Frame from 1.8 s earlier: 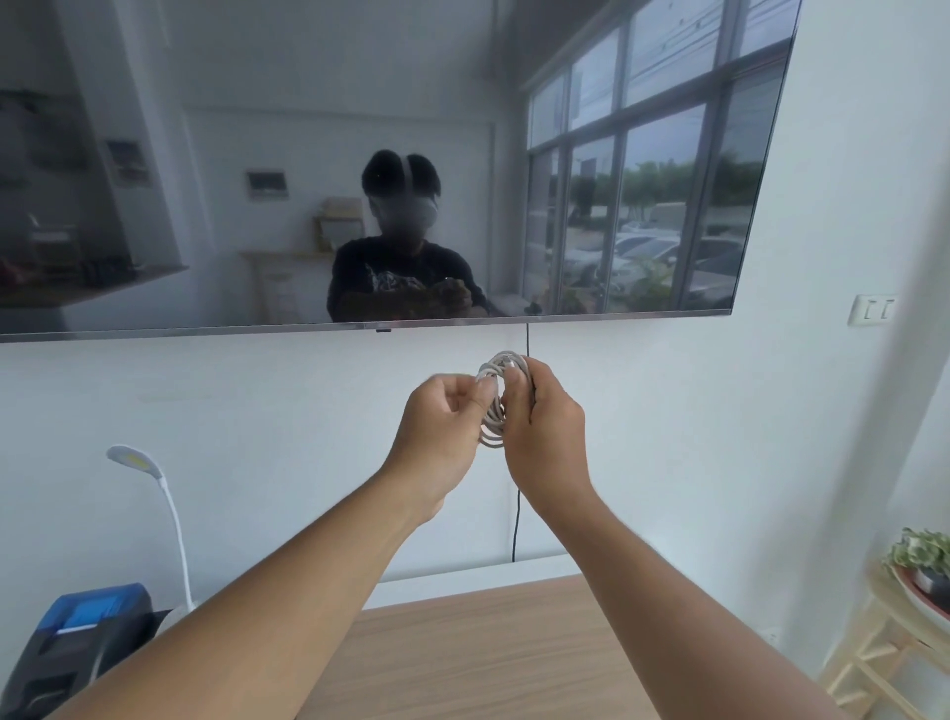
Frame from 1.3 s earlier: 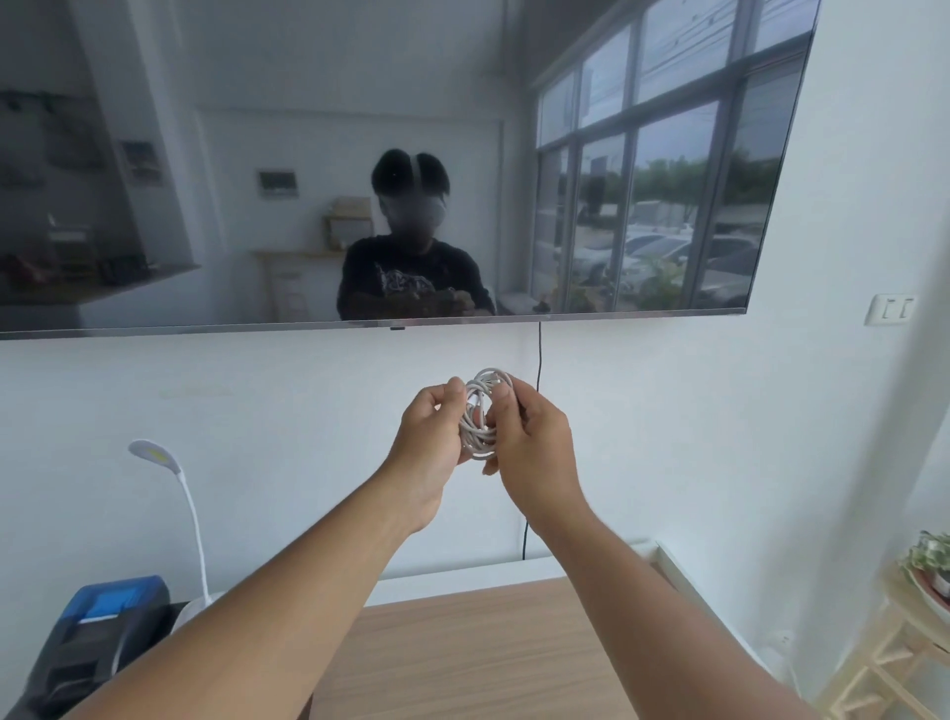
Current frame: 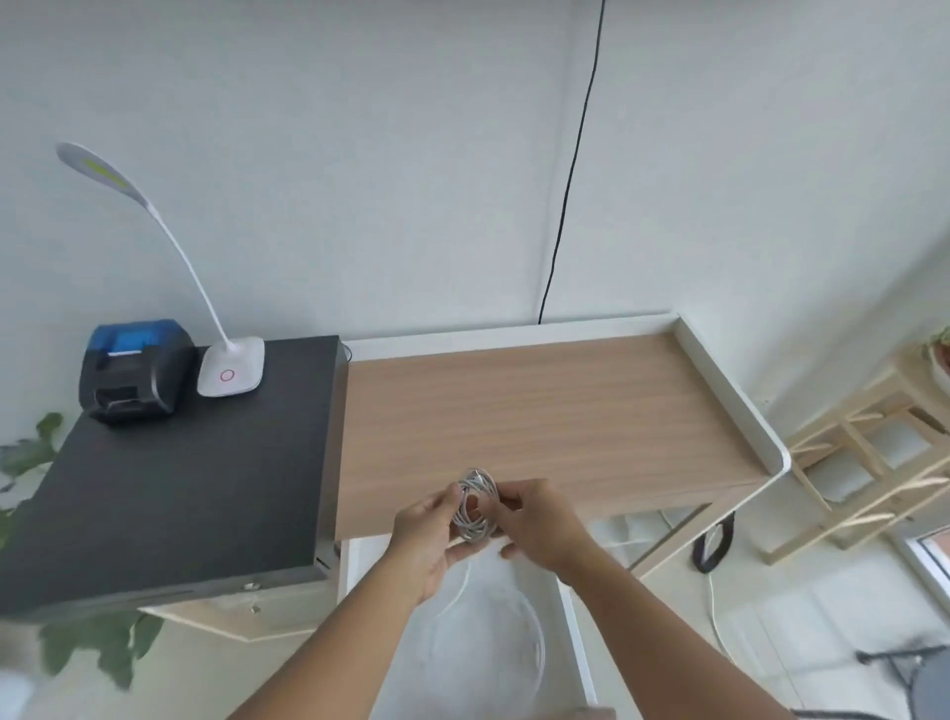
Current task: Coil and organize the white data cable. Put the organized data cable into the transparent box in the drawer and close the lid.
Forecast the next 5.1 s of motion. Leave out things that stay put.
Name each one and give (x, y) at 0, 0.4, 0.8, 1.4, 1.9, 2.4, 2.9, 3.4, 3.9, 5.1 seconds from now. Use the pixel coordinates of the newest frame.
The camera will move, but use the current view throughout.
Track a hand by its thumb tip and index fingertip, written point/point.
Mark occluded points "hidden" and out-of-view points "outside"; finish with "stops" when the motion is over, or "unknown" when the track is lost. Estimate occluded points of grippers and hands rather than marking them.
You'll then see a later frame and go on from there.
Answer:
white data cable: (475, 505) (468, 575) (473, 616) (474, 617) (473, 616) (458, 585) stops
round translucent lid: (422, 588) (422, 588) (422, 588) (422, 588) (422, 588) (422, 588) (418, 580) (479, 635) (480, 636) (460, 624)
round transparent box: (481, 653) (481, 653) (481, 653) (481, 653) (481, 653) (481, 653) (481, 653) (481, 653) (481, 653) (459, 625)
left hand: (456, 489)/(475, 500) (476, 604)/(484, 581) (475, 657)/(489, 656) (468, 661)/(484, 662) (465, 661)/(469, 644) (410, 649)/(419, 654) (392, 613)/(388, 619) (423, 636)/(412, 627) (427, 643)/(416, 633) (428, 607)/(398, 586)
right hand: (479, 496)/(471, 508) (494, 589)/(484, 607) (496, 645)/(500, 640) (506, 651)/(496, 643) (508, 651)/(499, 641) (533, 584)/(522, 582) (462, 548)/(473, 557) (531, 630)/(545, 649) (535, 628)/(548, 653) (506, 606)/(523, 576)

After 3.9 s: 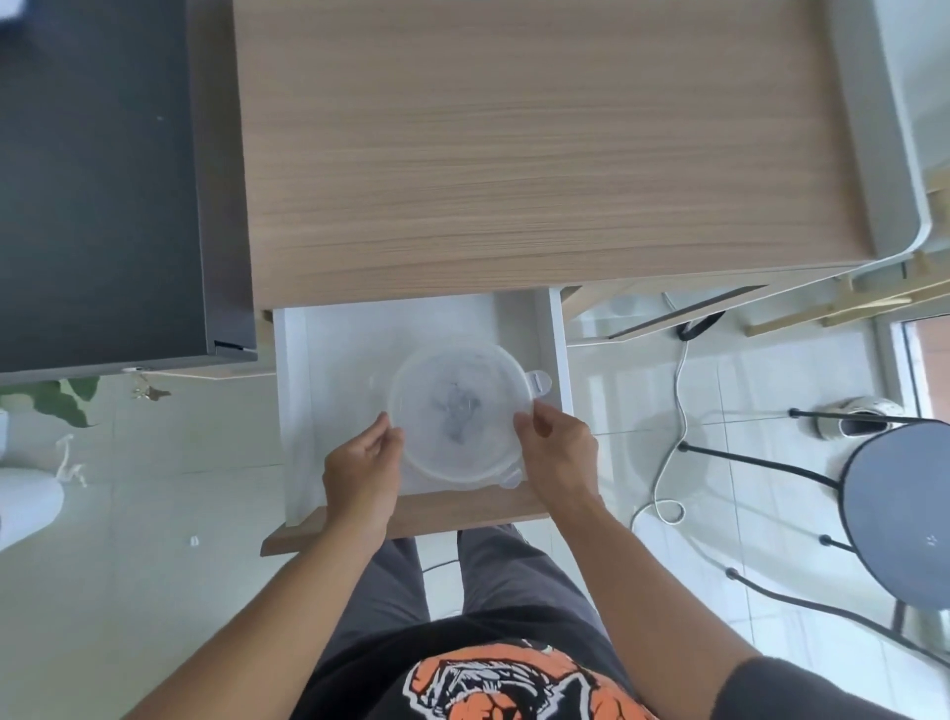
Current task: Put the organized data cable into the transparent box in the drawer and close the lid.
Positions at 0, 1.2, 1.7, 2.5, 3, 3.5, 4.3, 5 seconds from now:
round translucent lid: (459, 411) (436, 398) (440, 404) stops
round transparent box: (463, 419) (436, 404) stops
left hand: (396, 427)/(383, 412) (396, 389)/(357, 362) (399, 403)/(363, 375) (396, 399)/(357, 368) (390, 401)/(353, 368) (386, 398)/(369, 378) (442, 370)/(437, 316) (442, 366)/(434, 322)
right hand: (527, 418)/(540, 443) (495, 393)/(518, 358) (499, 401)/(515, 367) (500, 391)/(522, 365) (496, 393)/(523, 362) (498, 398)/(493, 382) (489, 455)/(509, 470) (469, 452)/(483, 464)

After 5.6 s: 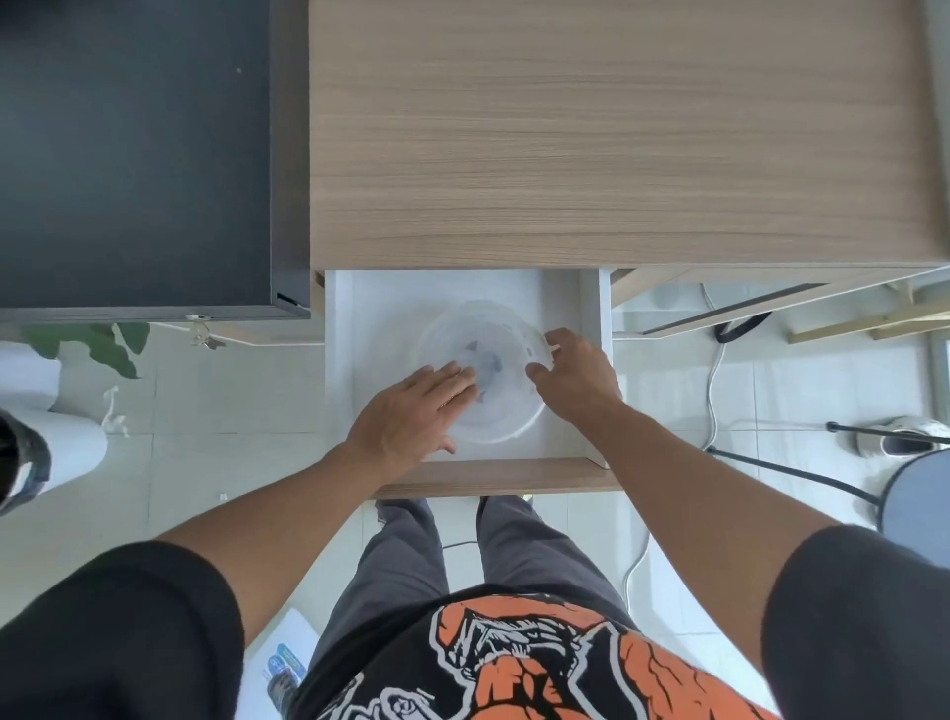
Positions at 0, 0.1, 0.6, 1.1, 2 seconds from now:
white drawer with wooden front: (468, 379) (468, 379) (468, 379) (468, 379) (468, 328)
left hand: (438, 459)/(457, 387) (436, 450)/(454, 389) (439, 439)/(454, 403) (361, 493)/(328, 454) (363, 412)/(316, 390)
right hand: (533, 365)/(548, 335) (534, 367)/(544, 347) (534, 367)/(543, 355) (635, 449)/(645, 452) (618, 379)/(603, 401)

